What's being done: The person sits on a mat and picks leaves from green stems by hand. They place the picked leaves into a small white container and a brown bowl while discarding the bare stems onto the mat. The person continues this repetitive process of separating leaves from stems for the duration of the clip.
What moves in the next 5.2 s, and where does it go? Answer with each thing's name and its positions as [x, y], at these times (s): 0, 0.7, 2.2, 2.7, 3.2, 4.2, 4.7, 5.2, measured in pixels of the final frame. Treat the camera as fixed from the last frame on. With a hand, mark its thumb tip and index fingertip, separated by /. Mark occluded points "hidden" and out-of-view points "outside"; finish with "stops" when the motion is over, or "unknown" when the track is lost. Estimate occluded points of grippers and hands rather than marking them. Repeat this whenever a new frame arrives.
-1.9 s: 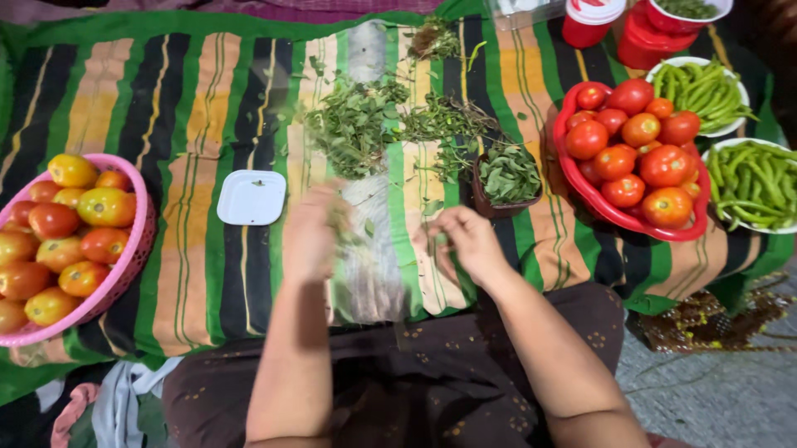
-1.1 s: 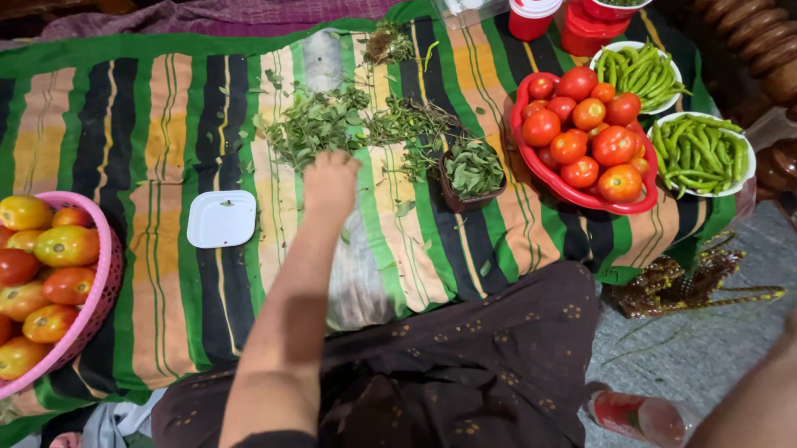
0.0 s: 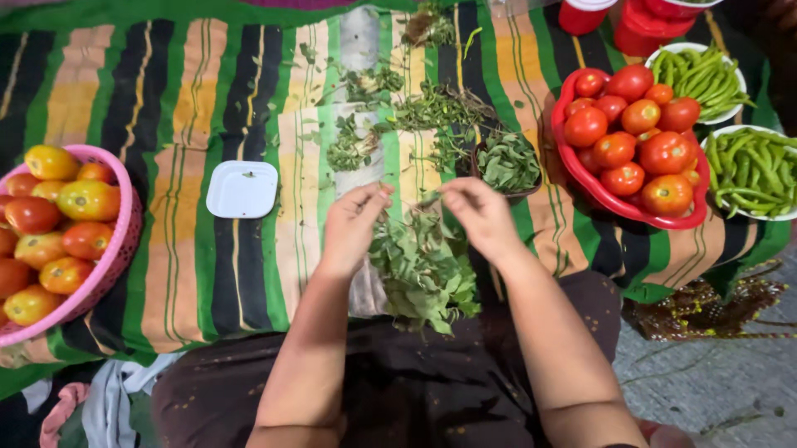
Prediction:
bunch of leafy green stems: [421, 264] [342, 227] [393, 195] [396, 220] [317, 155] [256, 150] [369, 208] [389, 215]
left hand: [383, 196]/[390, 193] [249, 180]/[262, 176] [331, 208]/[324, 201] [350, 213]/[351, 207] [258, 208]/[252, 210] [193, 210]/[192, 216] [333, 216]/[330, 213] [403, 205]/[388, 190]
right hand: [448, 197]/[443, 192] [442, 219]/[442, 219] [452, 211]/[445, 205] [411, 241]/[400, 222] [453, 208]/[448, 203] [444, 211]/[444, 206] [414, 224]/[409, 203] [406, 219]/[407, 206]

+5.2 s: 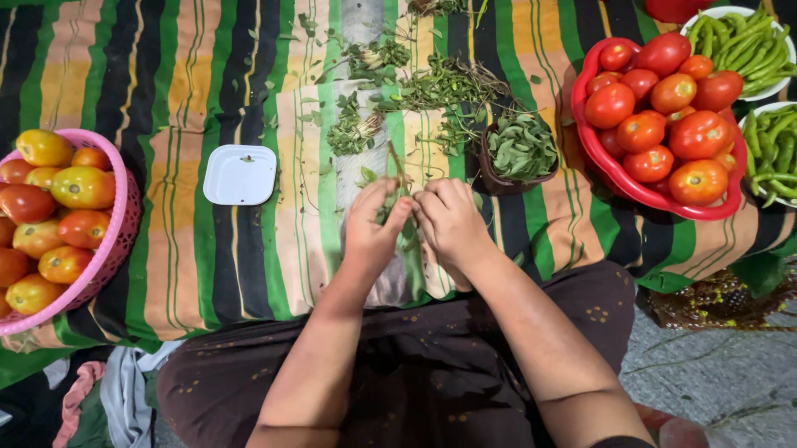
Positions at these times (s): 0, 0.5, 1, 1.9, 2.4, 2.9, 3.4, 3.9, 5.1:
bunch of leafy green stems: [396, 205] [369, 219] [369, 231] [362, 234] [408, 244] [410, 247] [270, 227] [393, 231] [372, 203]
left hand: [412, 196]/[396, 178] [332, 156]/[346, 160] [326, 170]/[336, 182] [311, 176]/[323, 179] [371, 180]/[382, 192] [383, 186]/[394, 198] [217, 189]/[232, 186] [345, 177]/[355, 184] [323, 181]/[325, 177]
right hand: [415, 209]/[416, 196] [411, 221]/[411, 207] [464, 178]/[458, 182] [429, 219]/[424, 228] [429, 207]/[414, 208] [420, 211]/[415, 224] [451, 227]/[446, 240] [423, 212]/[411, 215] [526, 149]/[532, 135]

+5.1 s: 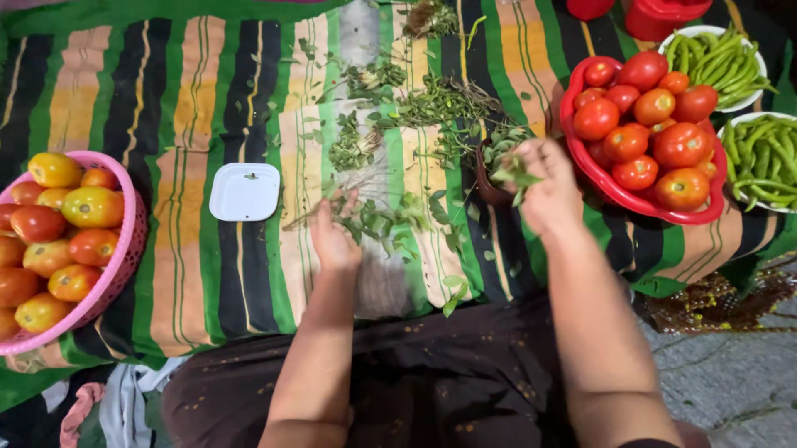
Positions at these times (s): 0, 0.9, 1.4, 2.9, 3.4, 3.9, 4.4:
left hand: [324, 201]/[325, 197] [339, 205]/[337, 199] [342, 205]/[338, 201] [342, 206]/[339, 201] [343, 205]/[339, 200] [343, 204]/[337, 201] [319, 203]/[320, 180]
right hand: [518, 167]/[523, 154] [505, 185]/[488, 179] [503, 173]/[492, 160] [515, 187]/[502, 164] [520, 200]/[507, 188] [514, 165]/[507, 145] [438, 211]/[441, 198]

